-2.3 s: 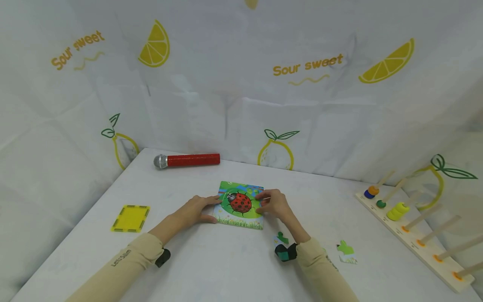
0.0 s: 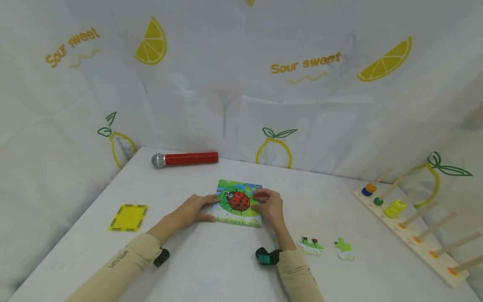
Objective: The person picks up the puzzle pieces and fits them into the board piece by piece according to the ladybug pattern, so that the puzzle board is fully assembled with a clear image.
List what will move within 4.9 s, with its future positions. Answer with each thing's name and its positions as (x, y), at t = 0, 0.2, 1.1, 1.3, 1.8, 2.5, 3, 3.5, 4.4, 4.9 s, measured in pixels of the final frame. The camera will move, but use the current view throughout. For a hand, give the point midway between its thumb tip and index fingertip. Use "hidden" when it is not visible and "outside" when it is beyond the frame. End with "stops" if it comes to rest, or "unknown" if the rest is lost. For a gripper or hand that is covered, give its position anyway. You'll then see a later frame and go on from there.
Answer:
white puzzle piece with dark green tab: (280, 238) (280, 238) (280, 238) (280, 238) (279, 241) (264, 236) (242, 222) (224, 213) stops
right hand: (258, 202) (258, 202) (284, 204) (291, 216) (289, 243) (274, 237) (253, 223) (238, 213) (232, 211) (235, 210)

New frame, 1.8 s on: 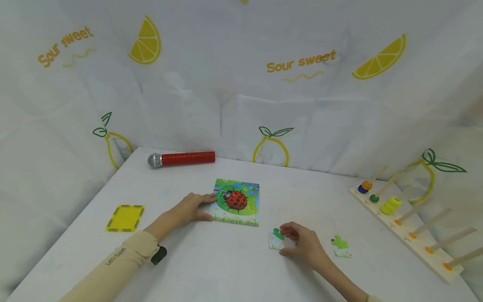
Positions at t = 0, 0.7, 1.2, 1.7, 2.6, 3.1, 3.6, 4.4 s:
white puzzle piece with dark green tab: (276, 239) (261, 235) (239, 221) (221, 212) (219, 211) stops
right hand: (286, 241) (271, 236) (250, 222) (235, 212) (229, 210) (232, 210) (229, 212) (225, 209)

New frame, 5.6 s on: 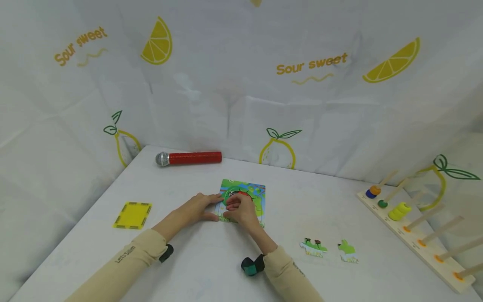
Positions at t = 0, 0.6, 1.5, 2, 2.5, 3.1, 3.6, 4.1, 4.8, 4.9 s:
right hand: (230, 211) (241, 211) (237, 212) (237, 208) (235, 195) (228, 182) (223, 185) (225, 183) (231, 195) (231, 196)

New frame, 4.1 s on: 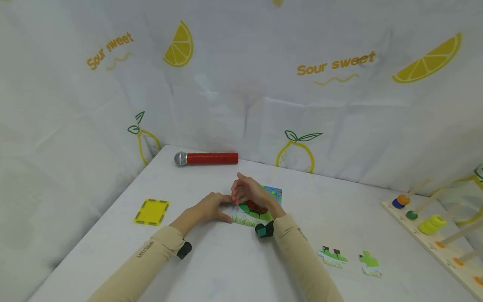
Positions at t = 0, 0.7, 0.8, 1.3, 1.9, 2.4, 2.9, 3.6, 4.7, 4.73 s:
right hand: (241, 185) (247, 197) (247, 198) (245, 200) (243, 204) (246, 201) (255, 194) (256, 211) (252, 212) (251, 212)

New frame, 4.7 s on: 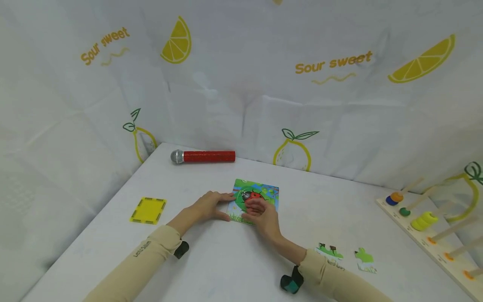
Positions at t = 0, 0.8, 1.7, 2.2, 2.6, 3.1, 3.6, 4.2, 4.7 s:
puzzle piece with ladybug legs: (330, 253) (330, 253) (330, 253) (330, 253) (334, 254) (334, 253) (334, 251) (329, 242) (307, 229)
right hand: (249, 210) (246, 209) (260, 207) (308, 227) (341, 255) (344, 261) (343, 257) (338, 246) (314, 232)

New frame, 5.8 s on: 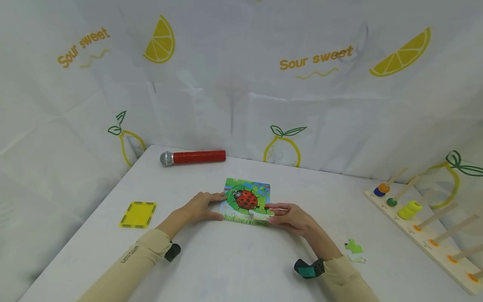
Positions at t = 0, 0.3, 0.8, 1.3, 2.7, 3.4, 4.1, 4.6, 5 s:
puzzle piece with ladybug legs: (261, 214) (253, 212) (246, 212) stops
right hand: (273, 214) (265, 212) (256, 210) (255, 212) (254, 214) (255, 214) (254, 213) (255, 213) (278, 209)

